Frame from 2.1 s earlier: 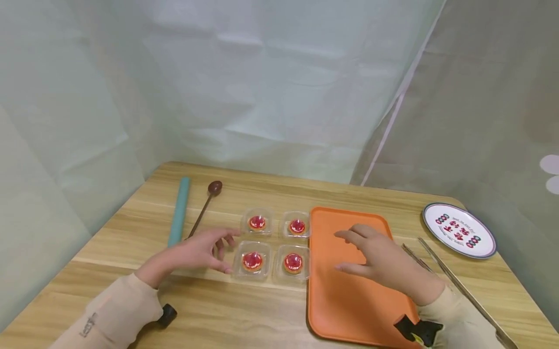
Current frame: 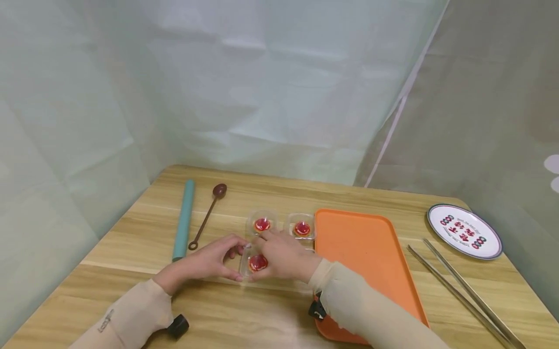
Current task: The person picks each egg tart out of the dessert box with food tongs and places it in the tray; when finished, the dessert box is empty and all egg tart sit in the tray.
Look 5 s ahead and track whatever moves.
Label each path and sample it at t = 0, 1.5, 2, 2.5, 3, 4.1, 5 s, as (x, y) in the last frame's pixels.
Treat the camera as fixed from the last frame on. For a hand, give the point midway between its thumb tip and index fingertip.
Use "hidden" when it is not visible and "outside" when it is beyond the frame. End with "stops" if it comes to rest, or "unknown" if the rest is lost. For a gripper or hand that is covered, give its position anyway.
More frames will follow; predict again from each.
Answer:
clear plastic dessert box lid: (257, 262) (259, 255) (266, 259) (261, 269) (258, 296) (244, 309) (244, 312)
left hand: (237, 265) (239, 251) (254, 261) (256, 273) (242, 297) (226, 309) (251, 267)
right hand: (240, 263) (257, 252) (268, 256) (271, 270) (260, 297) (247, 313) (274, 276)

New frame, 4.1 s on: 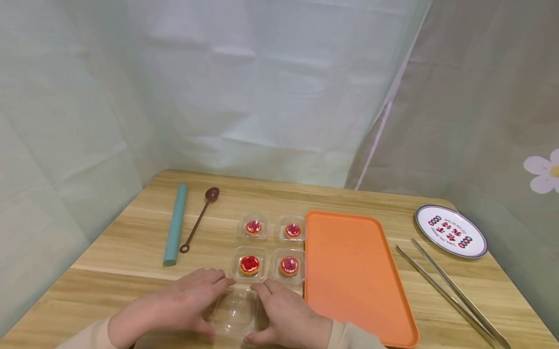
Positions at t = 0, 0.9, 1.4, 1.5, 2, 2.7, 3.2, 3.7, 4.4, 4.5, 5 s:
left hand: (217, 311) (241, 269) (259, 262) (261, 262) (267, 267) (268, 268) (267, 267) (268, 267) (268, 258) (266, 257) (267, 270)
right hand: (237, 314) (263, 278) (276, 261) (276, 261) (272, 266) (272, 264) (271, 263) (272, 262) (291, 255) (293, 257) (295, 270)

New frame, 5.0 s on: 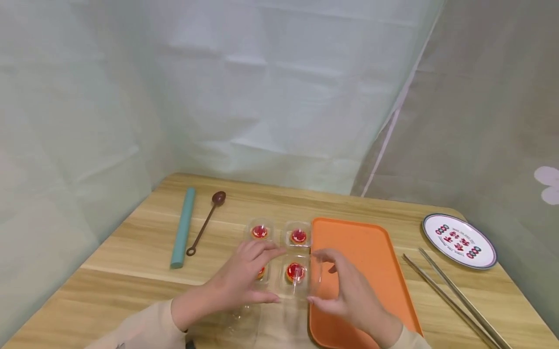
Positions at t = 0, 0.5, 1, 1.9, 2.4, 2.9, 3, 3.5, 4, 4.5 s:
clear plastic dessert box lid: (300, 275) (300, 292) (296, 302) (287, 315) stops
left hand: (274, 277) (284, 292) (282, 300) (273, 316) (275, 316) (272, 303) (269, 295) (250, 251) (237, 226) (238, 229)
right hand: (302, 277) (302, 292) (298, 297) (289, 318) (290, 318) (295, 308) (298, 304) (304, 283) (293, 252) (270, 228)

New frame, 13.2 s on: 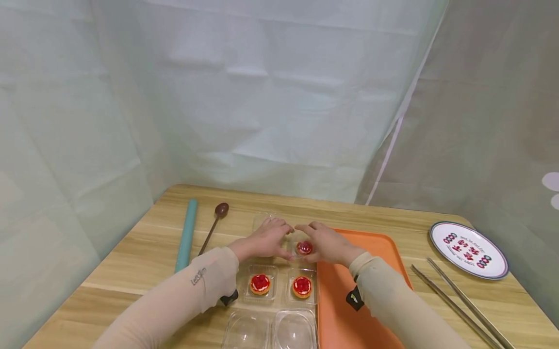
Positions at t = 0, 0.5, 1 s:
clear plastic dessert box lid: (305, 245) (306, 237) (303, 224)
right hand: (289, 245) (293, 235) (298, 219)

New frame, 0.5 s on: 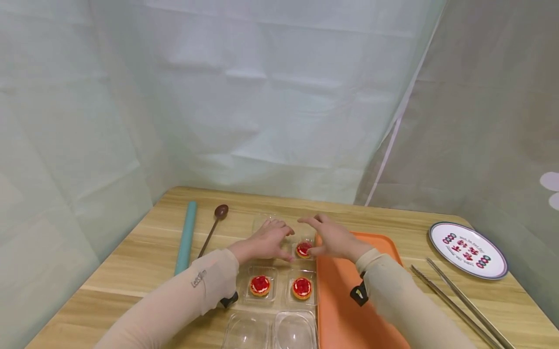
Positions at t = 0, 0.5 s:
clear plastic dessert box lid: (306, 238) (302, 225)
right hand: (292, 236) (297, 220)

